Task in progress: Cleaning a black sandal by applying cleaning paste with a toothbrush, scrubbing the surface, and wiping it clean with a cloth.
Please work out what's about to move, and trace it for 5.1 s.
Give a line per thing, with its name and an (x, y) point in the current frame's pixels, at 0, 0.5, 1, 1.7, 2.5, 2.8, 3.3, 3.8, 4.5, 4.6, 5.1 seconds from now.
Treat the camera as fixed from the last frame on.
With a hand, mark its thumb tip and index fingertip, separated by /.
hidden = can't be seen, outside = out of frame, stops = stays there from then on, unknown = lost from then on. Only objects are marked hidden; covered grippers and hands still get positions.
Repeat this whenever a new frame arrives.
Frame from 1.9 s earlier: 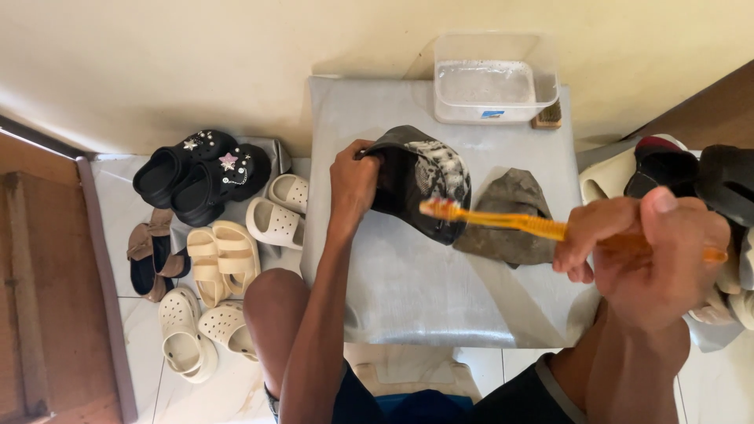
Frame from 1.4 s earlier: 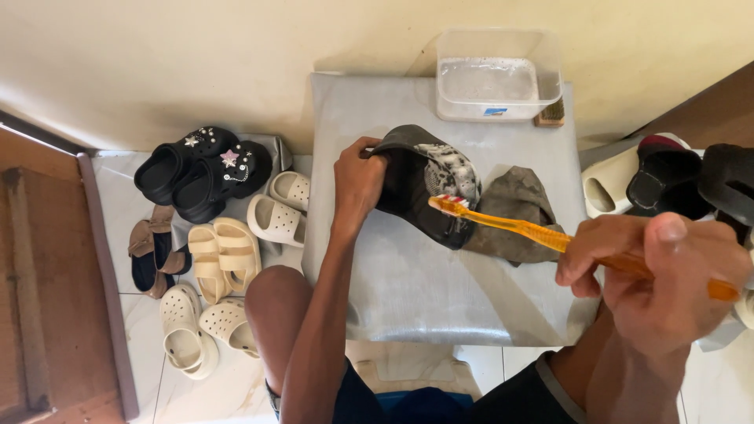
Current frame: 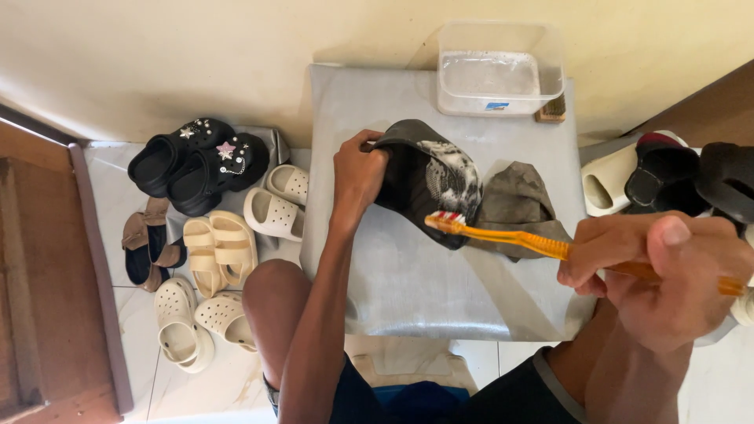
black slide sandal: (425, 181) (423, 179) (423, 176) (421, 172) (421, 175) (418, 177) (414, 177) (405, 174) (391, 172) (393, 168) (391, 166)
orange toothbrush: (577, 253) (577, 256) (569, 269) (579, 250) (578, 242) (580, 227) (565, 193) (521, 158) (482, 186) (484, 169) (472, 170)
left hand: (380, 154)/(395, 142) (378, 153)/(392, 140) (377, 152)/(391, 140) (375, 148)/(389, 138) (376, 151)/(390, 140) (375, 151)/(391, 140) (372, 152)/(389, 139) (366, 156)/(385, 139) (369, 153)/(379, 141) stops
right hand: (674, 227)/(626, 289) (689, 233)/(605, 293) (628, 257)/(585, 260) (636, 247)/(659, 259) (696, 221)/(610, 268) (696, 194)/(608, 266) (657, 150)/(587, 214) (598, 132)/(556, 173) (546, 157)/(522, 194) (549, 155)/(522, 182) (520, 160)/(504, 184)

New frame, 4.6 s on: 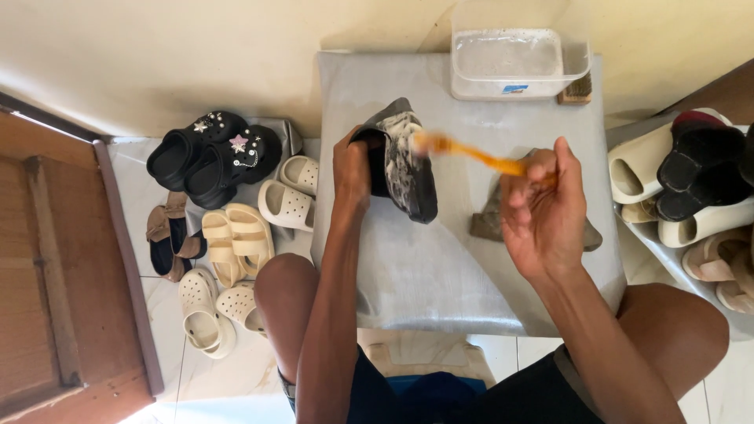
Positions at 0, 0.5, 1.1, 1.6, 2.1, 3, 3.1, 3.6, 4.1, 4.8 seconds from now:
orange toothbrush: (495, 163) (482, 163) (480, 171) (491, 178) (507, 158) (519, 173) (519, 155) (514, 160) (508, 165) (514, 189)
left hand: (374, 145)/(384, 136) (374, 141)/(383, 138) (373, 142)/(385, 137) (379, 139)/(388, 135) (381, 142)/(396, 135) (382, 144)/(398, 139) (385, 143)/(398, 140) (385, 139)/(393, 140) (385, 143)/(399, 147) (391, 149)/(403, 153)
right hand: (567, 145)/(535, 177) (535, 151)/(517, 178) (533, 151)/(523, 188) (539, 152)/(528, 191) (578, 140)/(550, 181) (616, 141)/(568, 194) (614, 137)/(565, 186) (596, 139)/(560, 187) (615, 146)/(551, 194) (616, 138)/(572, 212)

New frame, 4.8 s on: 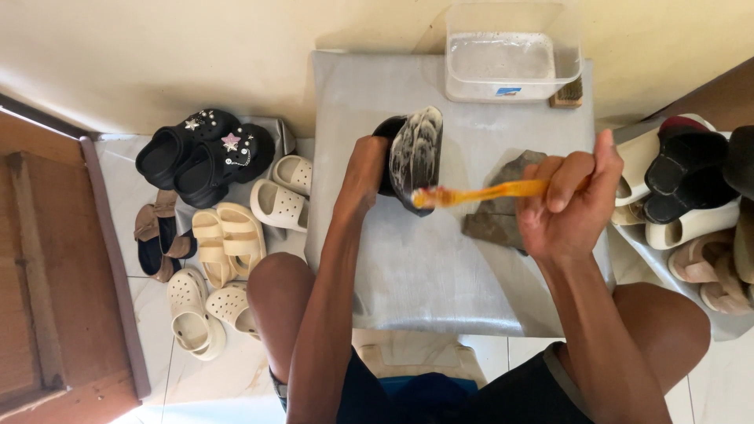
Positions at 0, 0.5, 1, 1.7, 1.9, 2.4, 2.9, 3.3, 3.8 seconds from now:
black slide sandal: (410, 159) (411, 161) (423, 173) (440, 176) (439, 178) (437, 174) (437, 169) (436, 149) (447, 138)
orange toothbrush: (509, 188) (504, 180) (526, 165) (597, 211) (603, 244) (597, 286) (588, 266) (610, 231) (614, 189)
left hand: (386, 148)/(399, 153) (389, 152)/(400, 157) (387, 147)/(405, 140) (387, 144)/(398, 134) (386, 145)/(399, 135) (380, 146)/(396, 135) (380, 145)/(396, 135) (379, 139)/(383, 148) (392, 142)/(395, 147)
right hand: (609, 138)/(565, 211) (584, 134)/(557, 198) (617, 129)/(570, 189) (744, 178)/(637, 240) (742, 227)/(641, 273) (647, 261)/(619, 286) (638, 263)/(736, 257) outside/(612, 265) outside/(620, 220)

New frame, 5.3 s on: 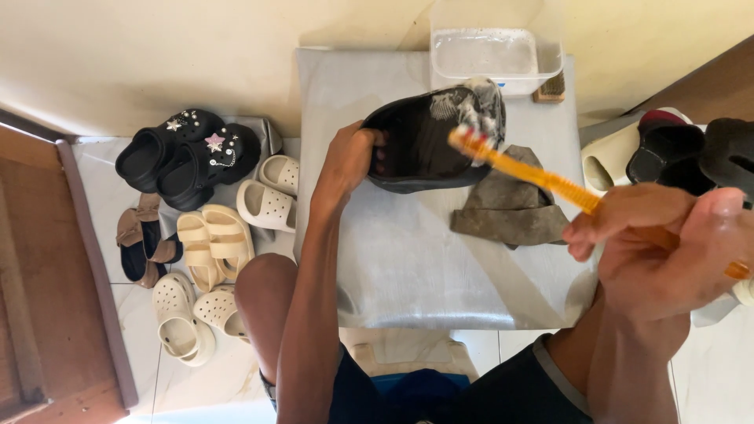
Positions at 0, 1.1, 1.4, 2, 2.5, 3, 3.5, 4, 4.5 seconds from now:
black slide sandal: (434, 137) (432, 131) (433, 133) (433, 132) (431, 130) (425, 127) (423, 127) (420, 126) (417, 125)
orange toothbrush: (587, 201) (589, 204) (594, 205) (571, 221) (562, 215) (565, 205) (568, 201) (574, 176) (577, 166)
right hand: (731, 211)/(598, 242) (737, 224)/(596, 241) (739, 217)/(601, 243) (695, 218)/(614, 280) (648, 216)/(645, 196) (699, 195)/(588, 244) (689, 189)/(627, 188) (711, 178)/(594, 205) (710, 162)/(601, 198)

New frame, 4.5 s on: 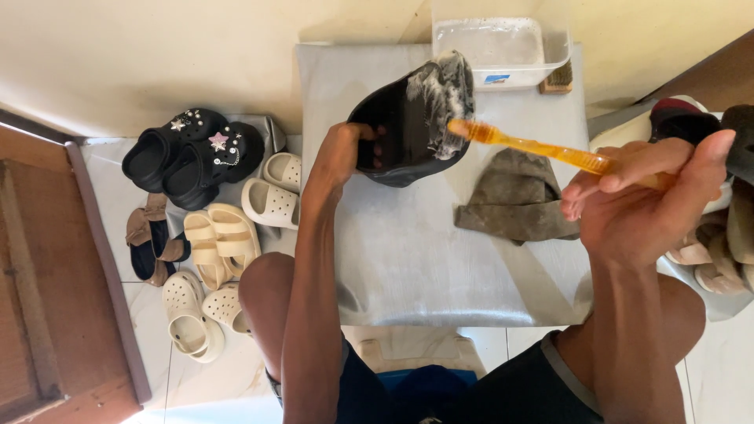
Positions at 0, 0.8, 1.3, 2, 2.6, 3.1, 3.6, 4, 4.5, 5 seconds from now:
black slide sandal: (416, 120) (413, 119) (419, 119) (408, 134) (411, 134) (412, 133) (411, 132) (417, 135) (418, 133) (428, 136)
orange toothbrush: (580, 159) (558, 178) (544, 198) (546, 166) (530, 178) (542, 165) (550, 152) (548, 181) (543, 203) (540, 232)
left hand: (369, 136)/(383, 138) (368, 137)/(381, 138) (371, 137)/(380, 141) (376, 144)/(391, 149) (381, 146)/(386, 162) (383, 145)/(388, 162) (382, 145)/(384, 160) (384, 146)/(398, 155) stops
right hand: (721, 152)/(606, 192) (697, 170)/(576, 207) (660, 204)/(555, 220) (669, 134)/(579, 197) (633, 130)/(569, 203) (644, 122)/(581, 192) (642, 116)/(584, 179) (671, 143)/(585, 210) (693, 198)/(567, 233) (640, 251)/(638, 245)

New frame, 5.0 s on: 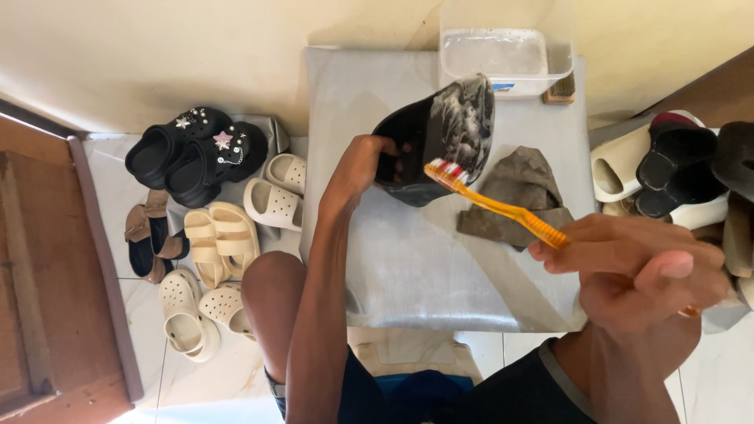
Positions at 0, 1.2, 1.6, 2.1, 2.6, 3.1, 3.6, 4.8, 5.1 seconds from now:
black slide sandal: (436, 140) (446, 143) (443, 143) (444, 146) (452, 159) (447, 150) (450, 155) (444, 150) (437, 147)
orange toothbrush: (549, 233) (575, 242) (584, 257) (592, 255) (612, 259) (602, 267) (602, 262) (606, 249) (590, 258)
right hand: (646, 253)/(645, 246) (689, 273)/(580, 281) (606, 265)/(733, 258) (594, 259)/(752, 274) (603, 276)/(720, 289) (617, 272)/(742, 297) (622, 272)/outside (669, 259)/(719, 223) (726, 260)/(607, 301)

